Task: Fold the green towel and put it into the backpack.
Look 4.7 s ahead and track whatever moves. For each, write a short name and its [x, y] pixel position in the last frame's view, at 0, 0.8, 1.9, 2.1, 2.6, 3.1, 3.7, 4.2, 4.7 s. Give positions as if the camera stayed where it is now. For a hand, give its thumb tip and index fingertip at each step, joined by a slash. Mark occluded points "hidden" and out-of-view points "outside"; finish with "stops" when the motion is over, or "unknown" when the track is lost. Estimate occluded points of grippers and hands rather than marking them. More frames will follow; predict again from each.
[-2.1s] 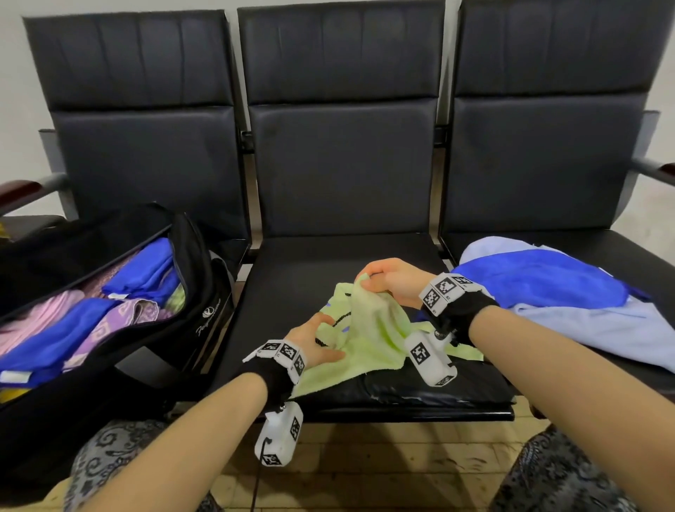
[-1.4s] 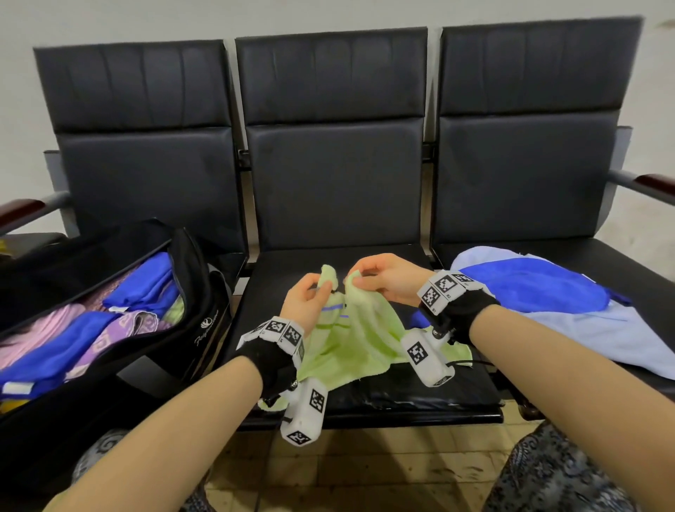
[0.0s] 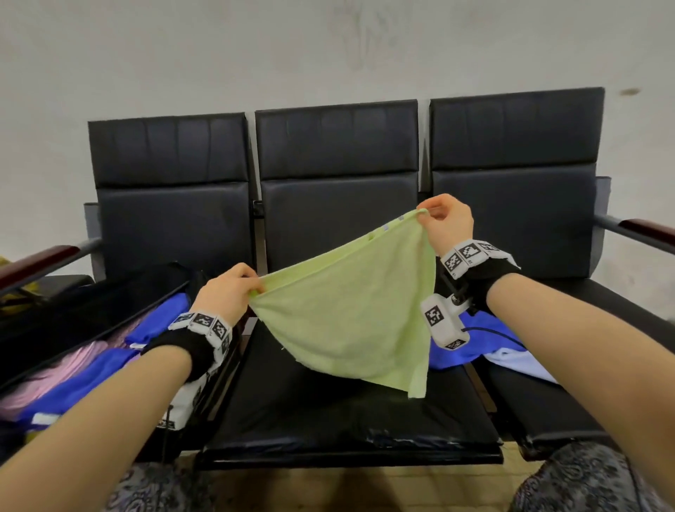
light green towel: [353, 306] [336, 295] [333, 382] [337, 387] [339, 371] [341, 374] [343, 372] [337, 367] [330, 388]
left hand: [251, 291]/[261, 290] [227, 208]/[230, 216] [240, 394]/[239, 392] [249, 380]/[249, 385] [275, 328]/[274, 335] [274, 332]/[273, 335] [280, 337]/[267, 330] [274, 380]/[253, 365] [271, 402]/[256, 404]
right hand: [423, 215]/[418, 207] [423, 207]/[428, 201] [424, 369]/[426, 368] [417, 367]/[421, 370] [406, 337]/[411, 339] [406, 336]/[408, 340] [397, 332]/[407, 342] [373, 371]/[373, 368] [384, 381]/[390, 395]

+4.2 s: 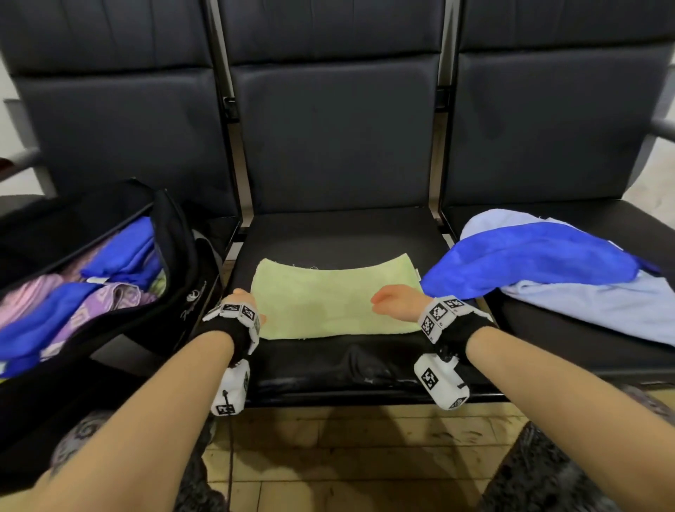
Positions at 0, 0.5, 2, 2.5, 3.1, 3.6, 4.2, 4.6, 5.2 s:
light green towel: [332, 301] [325, 325] [339, 311] [338, 304] [358, 308] [370, 303] [354, 328] [342, 328] [332, 327]
left hand: [262, 315]/[238, 299] [259, 340]/[242, 344] [340, 357]/[328, 320] [320, 339]/[291, 330] [327, 341]/[326, 315] [334, 345]/[334, 314] [335, 389]/[322, 355] [322, 343]/[320, 329] [297, 314]/[294, 304]
right hand: [373, 307]/[373, 302] [386, 318]/[392, 331] [345, 314]/[342, 290] [348, 278]/[351, 276] [386, 281]/[385, 285] [397, 305]/[419, 290] [393, 330]/[376, 307] [367, 362]/[367, 338] [366, 309]/[367, 322]

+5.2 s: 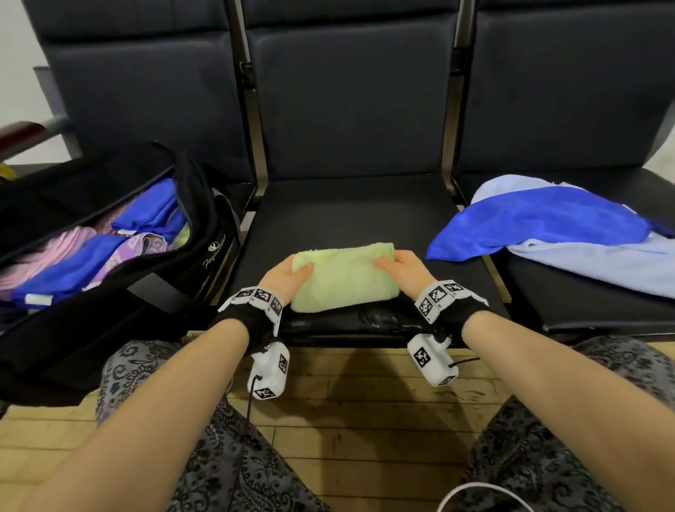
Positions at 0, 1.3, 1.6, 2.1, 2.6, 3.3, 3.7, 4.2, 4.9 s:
light green towel: [343, 278] [333, 290] [333, 289] [265, 253] [118, 210] [71, 228] [64, 256] [80, 237] [73, 255]
left hand: [311, 264]/[308, 258] [312, 270]/[295, 287] [320, 273]/[299, 288] [262, 218]/[253, 217] [60, 168]/[60, 174] outside [84, 237]/[82, 210] [116, 250]/[117, 232] [274, 135]/[275, 152]
right hand: [376, 261]/[376, 274] [341, 267]/[351, 280] [340, 270]/[353, 277] [278, 237]/[282, 241] [110, 185]/[129, 193] [106, 207]/[120, 191] [88, 231]/[110, 231] [147, 182]/[148, 194] [334, 168]/[333, 172]

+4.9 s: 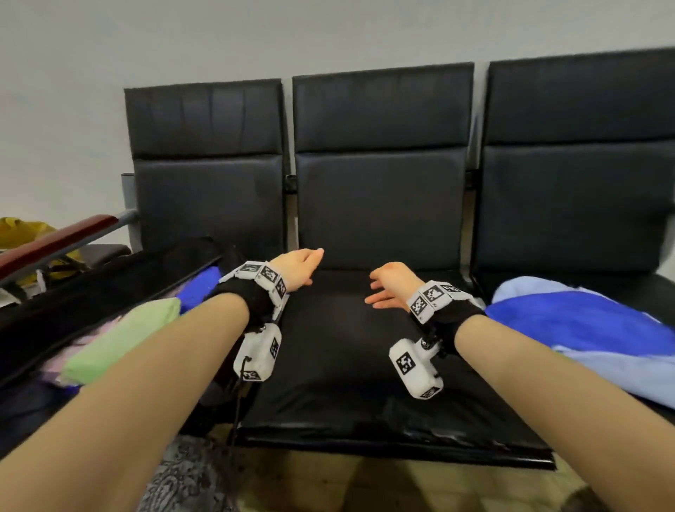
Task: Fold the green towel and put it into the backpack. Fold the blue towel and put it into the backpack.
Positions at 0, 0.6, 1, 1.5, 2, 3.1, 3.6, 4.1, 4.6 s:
royal blue towel: [580, 322] [580, 322] [590, 320] [611, 314] [494, 287] [378, 369] [374, 362] [385, 317] [385, 259]
left hand: [323, 248]/[320, 259] [465, 319]/[464, 312] [498, 365]/[505, 362] [514, 307]/[526, 293] [432, 216]/[440, 203] [326, 364]/[324, 380] [301, 359]/[295, 357] [314, 293]/[302, 276] [302, 207]/[305, 213]
right hand: [371, 275]/[369, 276] [522, 329]/[521, 330] [544, 339]/[546, 343] [536, 329]/[541, 318] [541, 283]/[553, 297] [396, 392]/[394, 379] [433, 311]/[429, 317] [475, 255]/[469, 258] [483, 221]/[481, 222]

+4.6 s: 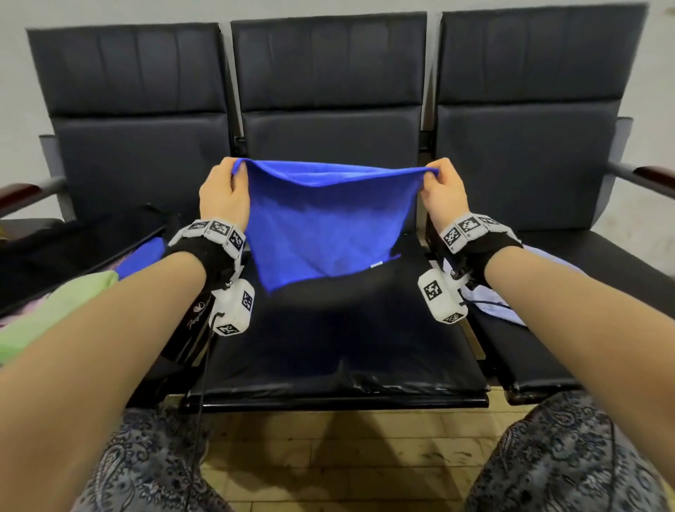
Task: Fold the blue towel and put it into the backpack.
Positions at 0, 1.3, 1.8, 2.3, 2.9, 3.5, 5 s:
royal blue towel: [327, 220] [340, 328] [346, 325] [345, 326] [341, 327] [344, 327] [338, 328]
left hand: [235, 165]/[241, 173] [280, 299]/[279, 306] [275, 305]/[262, 307] [274, 346]/[259, 352] [261, 347]/[255, 356] [259, 343]/[261, 350] [257, 327]/[255, 327]
right hand: [425, 178]/[423, 179] [407, 299]/[403, 301] [399, 302]/[416, 295] [411, 334]/[429, 330] [417, 323]/[421, 329] [424, 315]/[428, 317] [412, 339]/[421, 333]

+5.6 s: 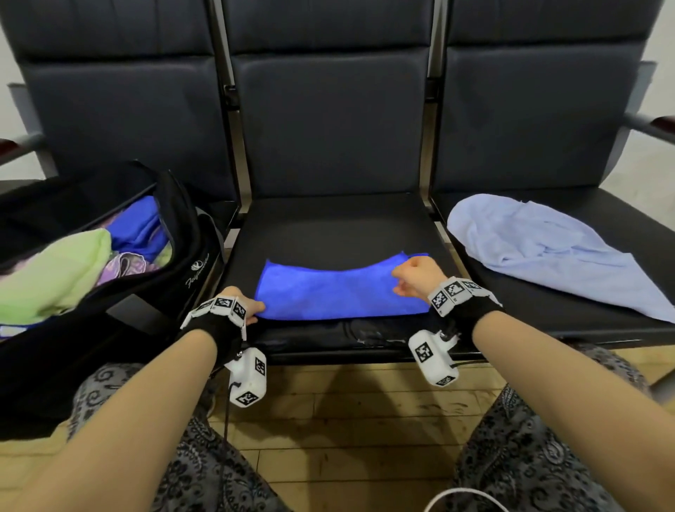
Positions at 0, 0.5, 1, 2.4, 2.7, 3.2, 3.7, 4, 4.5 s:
royal blue towel: [337, 292] [306, 289] [335, 282] [363, 288] [363, 295] [362, 299] [358, 286] [358, 293] [356, 295]
left hand: [263, 309]/[251, 311] [264, 262]/[258, 263] [321, 312]/[302, 287] [341, 310]/[338, 310] [337, 308]/[331, 314] [327, 318]/[335, 296] [321, 291]/[313, 310] [320, 286]/[310, 308] [315, 295]/[329, 284]
right hand: [397, 275]/[401, 278] [308, 270]/[307, 277] [340, 290]/[337, 283] [375, 320]/[373, 303] [393, 317]/[380, 302] [400, 319]/[389, 307] [390, 281]/[404, 298] [392, 281]/[403, 296] [391, 282]/[402, 283]

